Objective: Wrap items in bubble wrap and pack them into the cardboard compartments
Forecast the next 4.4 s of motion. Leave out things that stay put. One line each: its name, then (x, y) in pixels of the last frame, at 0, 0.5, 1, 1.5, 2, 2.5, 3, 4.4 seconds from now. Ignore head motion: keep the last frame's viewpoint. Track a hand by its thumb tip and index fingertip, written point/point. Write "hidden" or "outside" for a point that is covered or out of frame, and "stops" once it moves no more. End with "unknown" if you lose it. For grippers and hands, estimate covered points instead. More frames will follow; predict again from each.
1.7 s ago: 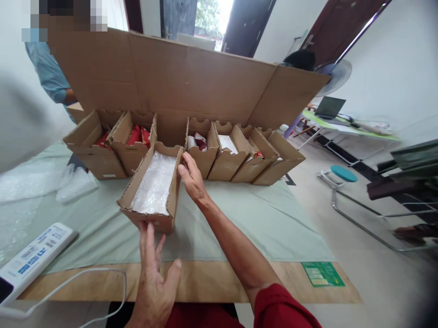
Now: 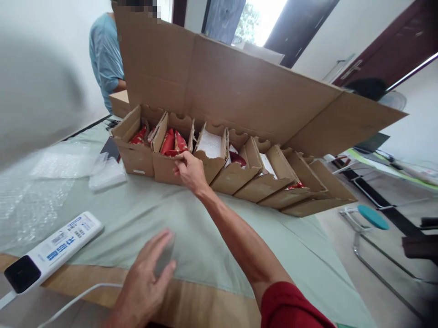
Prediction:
cardboard bin holding red snack packets: (172, 150) (212, 220) (226, 203) (229, 191) stops
long bubble wrap sheet: (65, 164) (65, 164) (65, 164) (65, 164) (65, 164) (80, 185) (226, 245) (231, 243)
left hand: (169, 258)/(171, 235) (175, 247)/(150, 218) (205, 230)/(185, 201) (192, 261)/(192, 232) (195, 267)/(196, 242) (189, 264)/(195, 243) (185, 263)/(191, 254) (210, 246)/(210, 250)
right hand: (177, 161)/(173, 162) (277, 240)/(276, 217) (246, 230)/(242, 221) (218, 239)/(212, 235) (110, 170)/(106, 178) (128, 195)/(119, 188) (277, 267)/(279, 267) (287, 276)/(286, 280)

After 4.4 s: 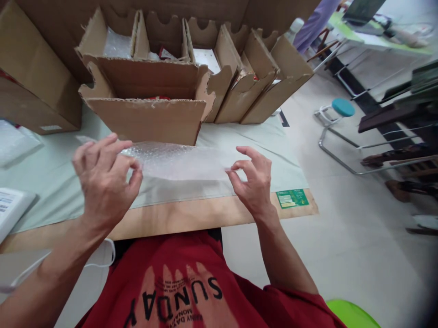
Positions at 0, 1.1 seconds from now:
long bubble wrap sheet: (174, 162) (168, 185)
left hand: (138, 169)/(140, 173) (166, 191)/(165, 173)
right hand: (228, 170)/(228, 173) (192, 183)/(191, 168)

